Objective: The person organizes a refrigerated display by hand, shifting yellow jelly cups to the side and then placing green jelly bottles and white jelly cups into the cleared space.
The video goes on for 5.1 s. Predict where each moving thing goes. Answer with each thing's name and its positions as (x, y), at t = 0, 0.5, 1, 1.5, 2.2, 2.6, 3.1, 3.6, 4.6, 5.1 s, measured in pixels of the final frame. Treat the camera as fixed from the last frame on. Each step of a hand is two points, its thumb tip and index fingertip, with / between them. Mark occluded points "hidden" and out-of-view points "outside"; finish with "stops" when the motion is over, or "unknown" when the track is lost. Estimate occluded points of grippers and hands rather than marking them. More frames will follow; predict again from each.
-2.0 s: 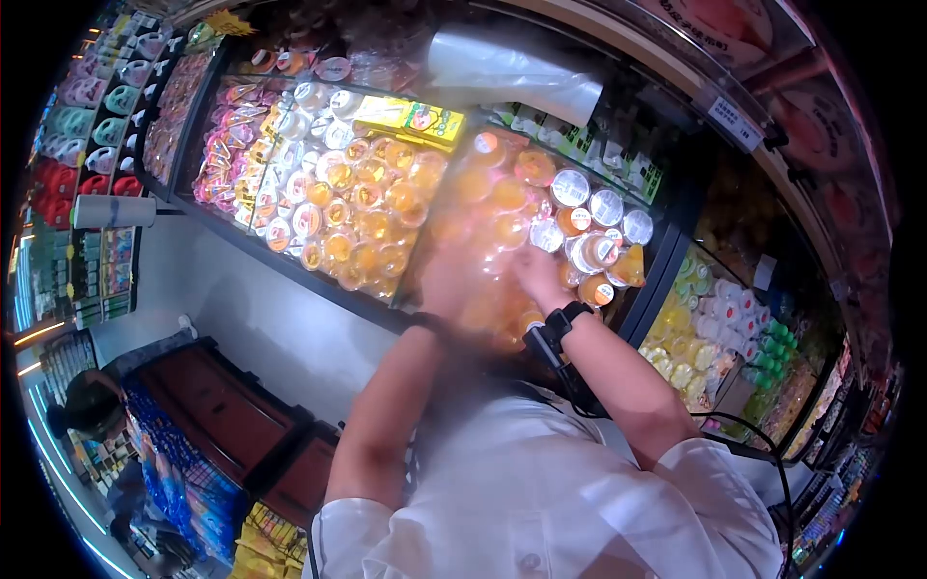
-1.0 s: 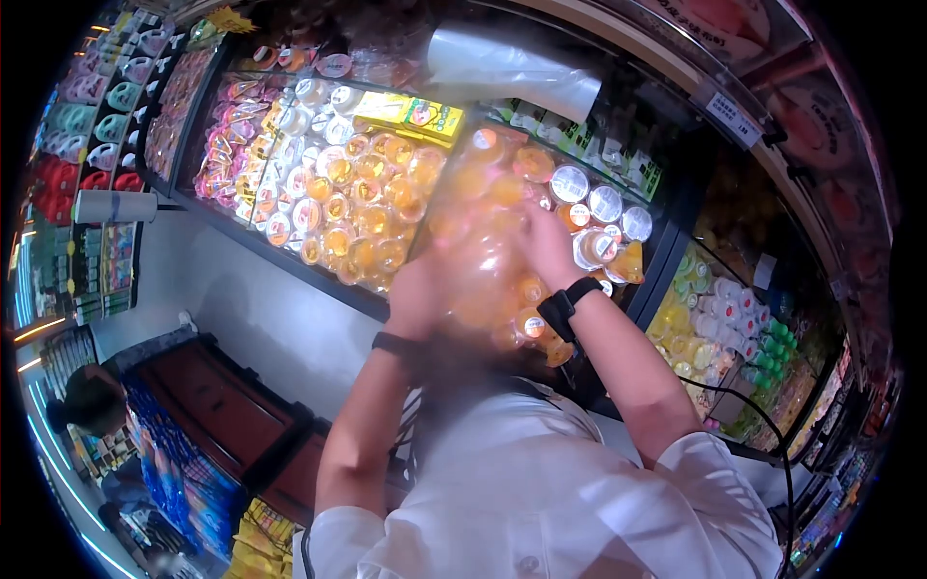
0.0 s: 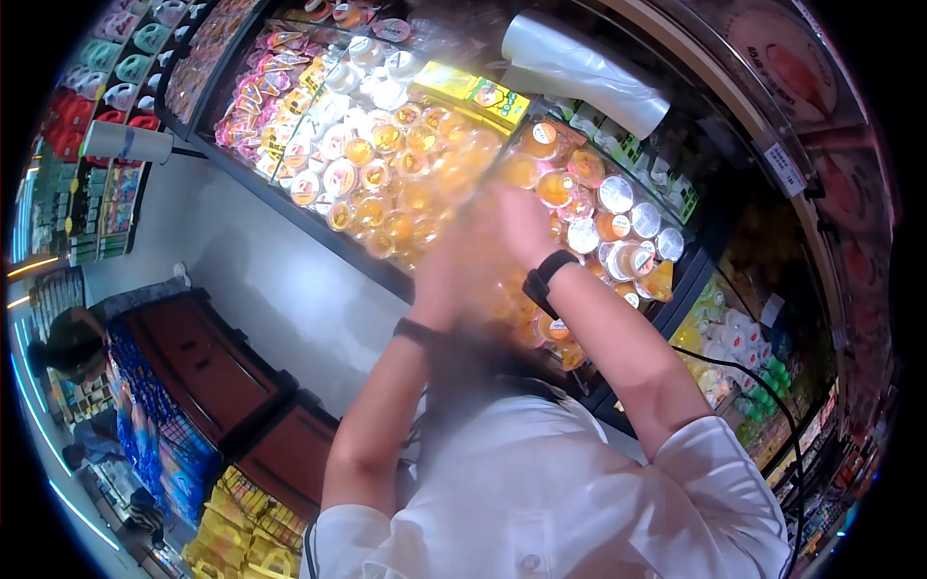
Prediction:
left hand: (473, 252)/(464, 222) (503, 210)/(496, 190) (516, 263)/(509, 256) (506, 315)/(511, 289) (516, 295)/(518, 270) (543, 292)/(550, 235) (545, 289)/(547, 247) (522, 286)/(532, 247) (522, 294)/(523, 258) (512, 302)/(524, 261)
right hand: (493, 214)/(492, 196) (542, 249)/(548, 212) (525, 256)/(532, 224) (553, 322)/(562, 289) (518, 265)/(523, 244) (524, 255)/(522, 233) (523, 256)/(521, 230) (518, 255)/(525, 216) (534, 256)/(554, 228) (533, 256)/(540, 228)

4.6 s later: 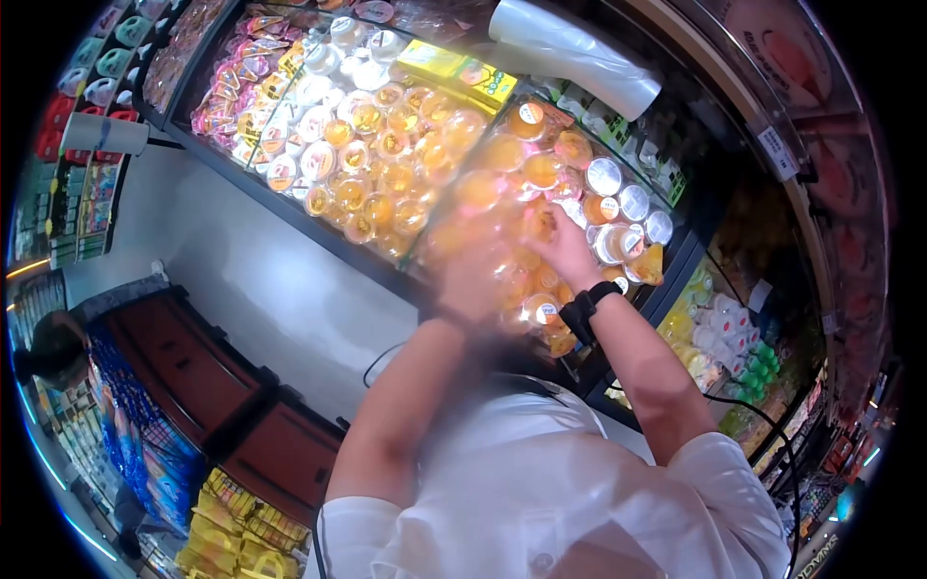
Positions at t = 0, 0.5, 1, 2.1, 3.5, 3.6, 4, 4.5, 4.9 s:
left hand: (508, 279)/(509, 242) (499, 286)/(511, 243) (508, 274)/(524, 242) (492, 296)/(517, 243) (519, 304)/(532, 274) (495, 300)/(506, 273) (518, 323)/(514, 288) (491, 311)/(503, 284) (524, 328)/(527, 296)
right hand: (521, 239)/(541, 211) (520, 239)/(527, 210) (512, 234)/(515, 221) (541, 267)/(539, 264) (517, 287)/(516, 280) (509, 297)/(508, 283) (512, 312)/(513, 298) (557, 305)/(553, 295) (537, 275)/(532, 263)

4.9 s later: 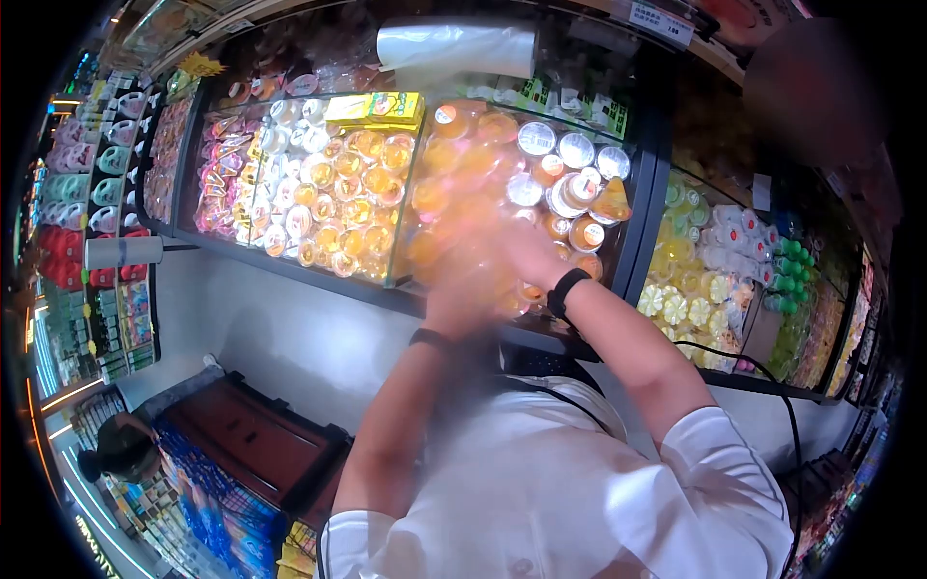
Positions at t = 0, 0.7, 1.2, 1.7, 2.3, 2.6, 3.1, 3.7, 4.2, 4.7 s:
cone-shaped yellow jelly pack: (610, 203) (610, 203) (613, 210) (554, 276) hidden hidden hidden hidden hidden hidden
left hand: (499, 302)/(495, 273) (481, 297)/(479, 273) (569, 254)/(573, 238) (537, 282)/(539, 265) (530, 234)/(526, 218) (525, 240)/(524, 224) (552, 248)/(542, 231) (549, 227)/(543, 205) (501, 218)/(503, 193) (523, 211)/(530, 179)
right hand: (503, 251)/(498, 243) (543, 260)/(538, 242) (628, 228)/(627, 216) (559, 269)/(566, 266) (571, 254)/(568, 254) (552, 267)/(551, 266) (561, 268)/(558, 252) (579, 201)/(585, 174) (533, 210)/(529, 196) (598, 225)/(597, 216)

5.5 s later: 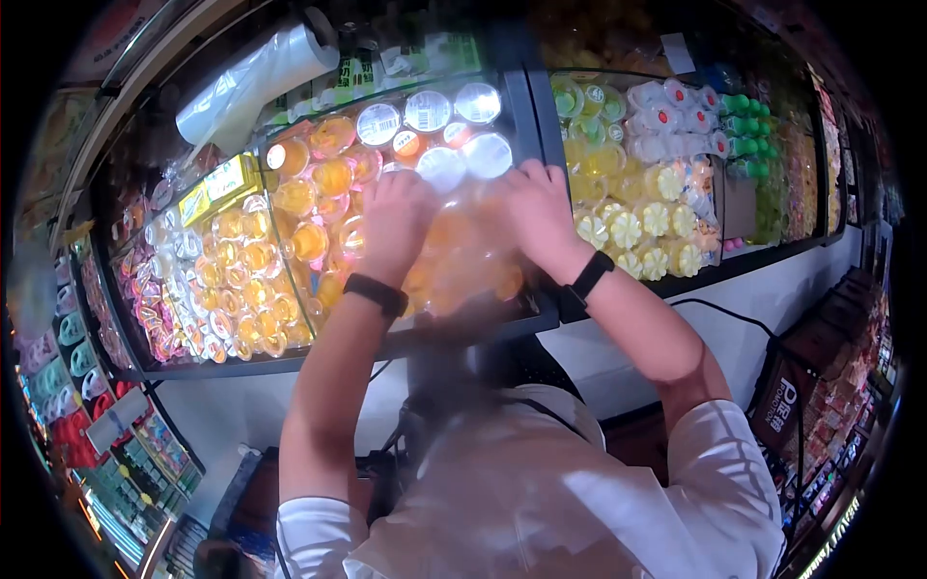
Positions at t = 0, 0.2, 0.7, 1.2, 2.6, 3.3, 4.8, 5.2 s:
small yellow jelly cup: hidden hidden hidden hidden (484, 233) (503, 229) (487, 234) (484, 235)
left hand: (432, 204)/(428, 197) (432, 252)/(427, 245) (455, 292)/(448, 268) (461, 291)/(448, 261) (443, 286)/(443, 275) (449, 301)/(443, 291) (428, 312)/(430, 296) (428, 307)/(429, 293)
right hand: (503, 213)/(497, 200) (501, 257)/(492, 243) (488, 239)/(478, 218) (487, 279)/(479, 235) (496, 240)/(493, 237) (493, 282)/(492, 275) (496, 239)/(493, 230) (497, 261)/(493, 234)

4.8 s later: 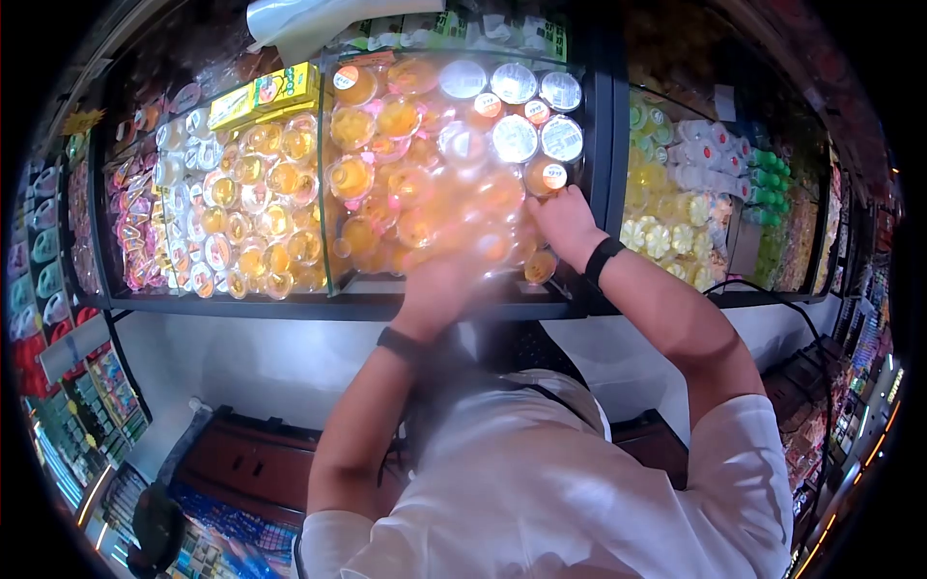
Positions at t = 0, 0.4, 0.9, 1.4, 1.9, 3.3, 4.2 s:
left hand: (474, 276)/(479, 260) (475, 271)/(476, 257) (521, 272)/(515, 246) (544, 280)/(538, 252) (519, 263)/(498, 230) (523, 272)/(522, 241) (458, 275)/(457, 257)
right hand: (544, 222)/(542, 213) (541, 243)/(541, 216) (516, 259)/(515, 251) (524, 268)/(524, 261) (507, 251)/(495, 228) (538, 245)/(531, 238) (504, 251)/(501, 245)

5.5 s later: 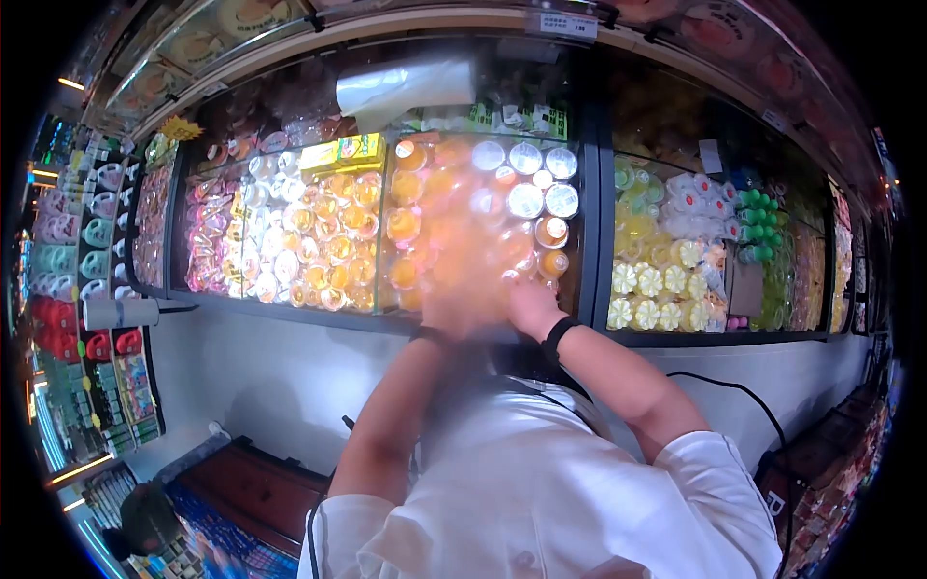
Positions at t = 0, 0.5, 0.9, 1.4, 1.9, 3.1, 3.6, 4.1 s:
small yellow jelly cup: hidden (542, 302) (542, 302) (542, 302) (542, 302) (553, 306) (539, 311) (543, 278)
left hand: (483, 318)/(472, 290) (474, 321)/(470, 302) (471, 320)/(469, 312) (471, 321)/(470, 314) (467, 253)/(461, 225) (512, 301)/(513, 295) (526, 312)/(530, 310) (533, 284)/(538, 275)
right hand: (513, 305)/(505, 286) (511, 343)/(512, 325) (516, 350)/(521, 326) (523, 355)/(523, 327) (525, 353)/(525, 336) (549, 323)/(549, 289) (542, 312)/(536, 293) (549, 273)/(547, 260)

